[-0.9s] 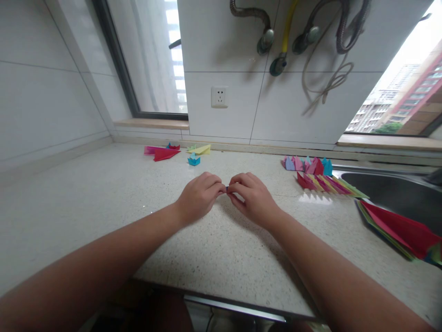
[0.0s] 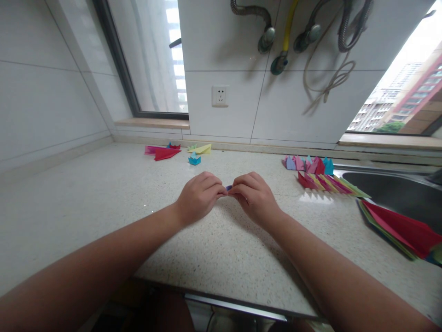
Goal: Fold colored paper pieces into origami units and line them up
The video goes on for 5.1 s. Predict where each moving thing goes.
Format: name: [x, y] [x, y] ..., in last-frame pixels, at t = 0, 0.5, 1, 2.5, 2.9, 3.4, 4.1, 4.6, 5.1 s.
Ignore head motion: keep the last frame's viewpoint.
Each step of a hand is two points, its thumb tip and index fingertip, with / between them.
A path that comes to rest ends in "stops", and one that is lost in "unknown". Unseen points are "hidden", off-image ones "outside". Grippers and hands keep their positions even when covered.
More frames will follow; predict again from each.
lavender folded paper piece: [229, 188] [227, 183] [228, 191] [229, 186] [231, 182] [223, 180] [218, 186] stops
left hand: [224, 193]/[226, 194] [218, 186]/[222, 186] [223, 194]/[225, 191] [221, 190]/[226, 189] [227, 191]/[228, 189] [225, 186]/[227, 187] [225, 191]/[221, 185] [225, 192]/[222, 189] [225, 191]/[223, 188]
right hand: [231, 191]/[230, 195] [234, 188]/[231, 186] [231, 193]/[230, 193] [236, 189]/[234, 184] [232, 187]/[233, 186] [229, 190]/[232, 188] [233, 190]/[233, 190] stops

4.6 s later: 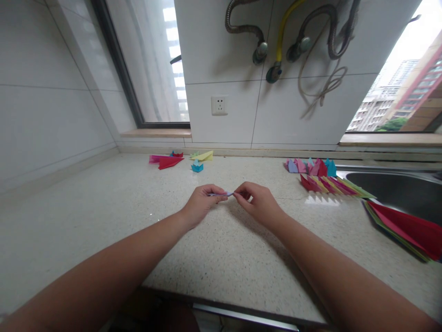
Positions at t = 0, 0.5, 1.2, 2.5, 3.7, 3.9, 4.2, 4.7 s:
lavender folded paper piece: [222, 195] [222, 194] [222, 196] [228, 188] [225, 192] [225, 193] [226, 191] [292, 169]
left hand: [228, 198]/[225, 195] [228, 197]/[226, 195] [230, 201]/[227, 198] [220, 186]/[224, 186] [219, 184]/[220, 185] [220, 186]/[221, 184] [220, 185]/[221, 182] [228, 197]/[230, 196]
right hand: [236, 196]/[236, 198] [236, 196]/[236, 198] [232, 196]/[230, 198] [241, 189]/[238, 186] [236, 199]/[236, 200] [236, 200]/[236, 201] [238, 197]/[239, 199] [300, 178]/[300, 184]

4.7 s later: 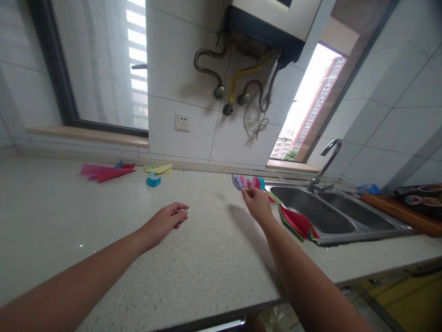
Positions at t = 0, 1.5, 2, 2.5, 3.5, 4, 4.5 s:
lavender folded paper piece: [238, 184] [247, 197] stops
left hand: [188, 212]/[190, 210] [194, 221]/[194, 225] [193, 221]/[194, 225] [192, 221]/[194, 224] [192, 222]/[193, 225] [194, 223]/[195, 226] [196, 226]/[199, 217]
right hand: [244, 192]/[243, 196] [250, 201]/[250, 204] [250, 200]/[251, 203] [251, 199]/[252, 203] [251, 198]/[253, 203] [218, 221]/[218, 218] [222, 219]/[221, 218]

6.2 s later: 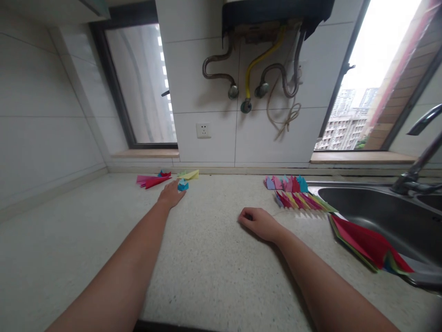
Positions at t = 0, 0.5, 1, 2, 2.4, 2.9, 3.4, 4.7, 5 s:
bright blue folded paper piece: [183, 187] [184, 190] [191, 202] [218, 227] [221, 230] [221, 222] [221, 223] [218, 228] [218, 226]
right hand: [241, 219]/[242, 223] [242, 217]/[243, 221] [242, 219]/[242, 223] [234, 227]/[231, 220] [228, 233]/[226, 229] [228, 223]/[229, 223] [228, 221]/[230, 226] [227, 226]/[224, 227] [228, 226]/[224, 227]

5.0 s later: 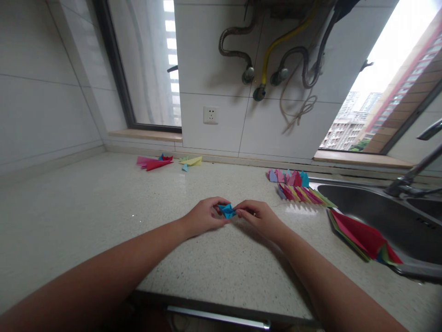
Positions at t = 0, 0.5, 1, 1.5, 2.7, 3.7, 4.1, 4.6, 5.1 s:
bright blue folded paper piece: [227, 211] [225, 207] [228, 212] [230, 211] [232, 209] [233, 208] [231, 203] [226, 203] [226, 205]
left hand: [229, 223]/[230, 205] [230, 216]/[227, 204] [231, 219]/[231, 207] [231, 221]/[232, 206] [228, 212]/[230, 208] [230, 211]/[233, 209] [226, 206]/[229, 203] [231, 213]/[227, 199] [229, 210]/[227, 203]
right hand: [238, 211]/[233, 213] [239, 209]/[236, 212] [235, 217]/[233, 207] [237, 216]/[234, 211] [236, 216]/[236, 210] [235, 210]/[239, 210] [240, 204]/[244, 203] [239, 207]/[241, 205] [239, 209]/[240, 207]

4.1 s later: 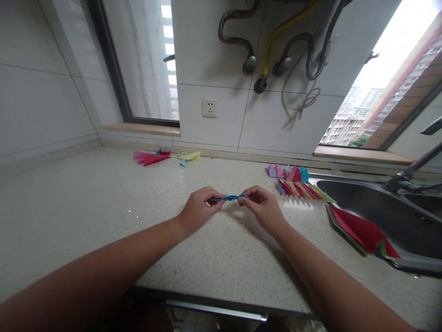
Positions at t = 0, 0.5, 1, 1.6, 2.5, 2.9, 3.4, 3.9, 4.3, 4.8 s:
left hand: [225, 201]/[228, 198] [230, 208]/[226, 194] [228, 205]/[226, 198] [225, 199]/[225, 196] [224, 192]/[220, 192] [228, 196]/[220, 193] [228, 197]/[219, 196] [232, 201]/[223, 199] [231, 206]/[234, 205] [230, 203]/[232, 202]
right hand: [240, 199]/[244, 198] [239, 202]/[240, 201] [239, 204]/[239, 202] [242, 202]/[243, 200] [244, 197]/[249, 200] [242, 198]/[249, 201] [243, 200]/[251, 204] [237, 205]/[240, 208] [235, 207]/[236, 210] [236, 204]/[234, 205]

